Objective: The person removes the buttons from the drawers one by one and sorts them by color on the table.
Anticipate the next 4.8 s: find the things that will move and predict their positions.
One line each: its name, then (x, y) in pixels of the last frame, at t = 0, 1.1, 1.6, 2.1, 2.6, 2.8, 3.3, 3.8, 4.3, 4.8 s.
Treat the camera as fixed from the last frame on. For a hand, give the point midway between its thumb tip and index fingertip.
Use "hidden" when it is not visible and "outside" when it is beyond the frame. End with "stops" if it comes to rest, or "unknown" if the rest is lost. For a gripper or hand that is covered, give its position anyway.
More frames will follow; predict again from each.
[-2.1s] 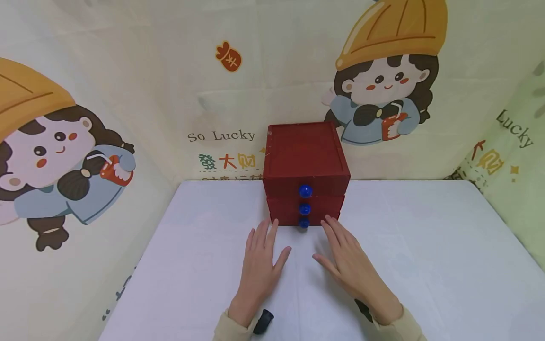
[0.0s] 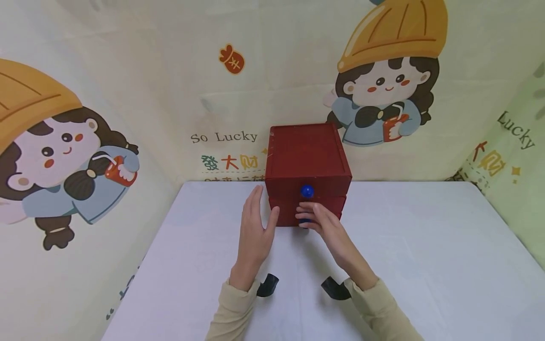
red drawer with blue knob: (307, 187) (308, 186) (308, 186) (308, 186) (308, 186) (308, 186) (308, 187) (308, 190) (309, 194) (310, 197)
left hand: (269, 197) (270, 179) (268, 176) stops

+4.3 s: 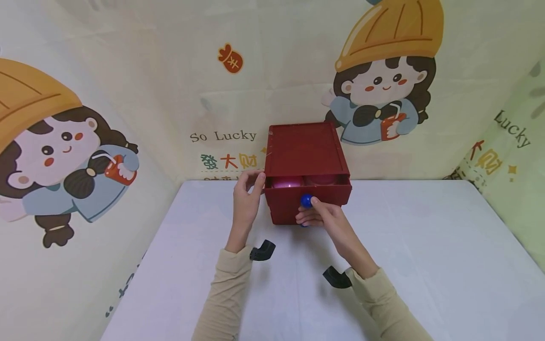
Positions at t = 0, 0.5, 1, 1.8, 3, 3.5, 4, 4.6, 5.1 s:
red drawer with blue knob: (307, 192) (308, 196) (309, 199) (310, 204) (310, 209) stops
right hand: (305, 205) (306, 211) (307, 216) (308, 226) (310, 237) (310, 240) (310, 244) (322, 241) (337, 235)

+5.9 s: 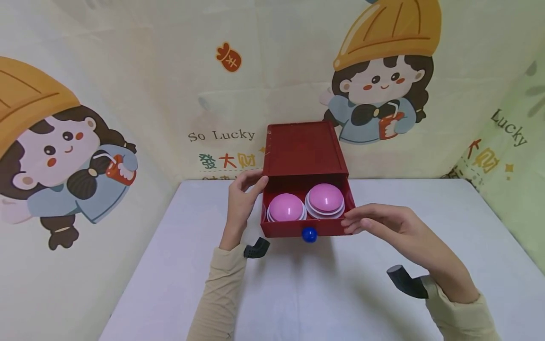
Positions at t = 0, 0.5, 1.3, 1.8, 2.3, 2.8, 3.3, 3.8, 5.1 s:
right hand: (356, 222) (356, 208) (337, 196) (328, 197) (323, 201) (319, 202) (318, 207) (320, 209) (327, 201)

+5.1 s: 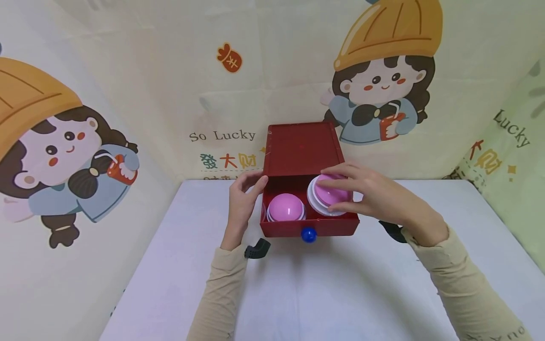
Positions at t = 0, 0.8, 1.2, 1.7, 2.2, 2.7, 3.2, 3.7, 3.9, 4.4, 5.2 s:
pink dome button with white base: (330, 194) (350, 184) (363, 184) (375, 185) (374, 188) (368, 193) (363, 197) (361, 201) (360, 203) (359, 207) (356, 211)
right hand: (327, 200) (350, 189) (365, 188) (375, 190) (374, 191) (365, 194) (359, 197) (356, 202) (355, 203) (355, 206) (355, 210)

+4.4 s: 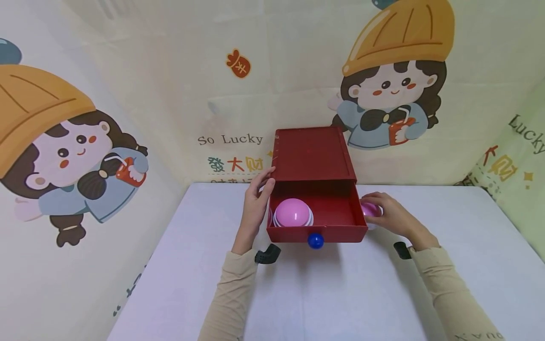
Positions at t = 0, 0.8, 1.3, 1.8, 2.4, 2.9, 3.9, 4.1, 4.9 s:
right hand: (363, 212) (363, 215) (363, 216) (365, 212) (368, 203) (371, 198) (359, 197) (351, 199) (328, 206)

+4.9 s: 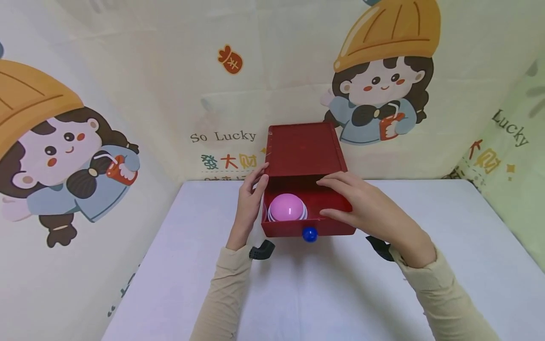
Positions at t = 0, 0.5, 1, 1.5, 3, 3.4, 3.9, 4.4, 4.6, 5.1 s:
pink dome button with white base: (288, 208) (288, 208) (288, 208) (287, 208) (286, 206) (285, 206) (287, 203) (294, 198) (299, 197) (308, 195)
right hand: (321, 201) (307, 204) (294, 205) (282, 205) (283, 207) (282, 205) (284, 201) (293, 198) (297, 197) (307, 195)

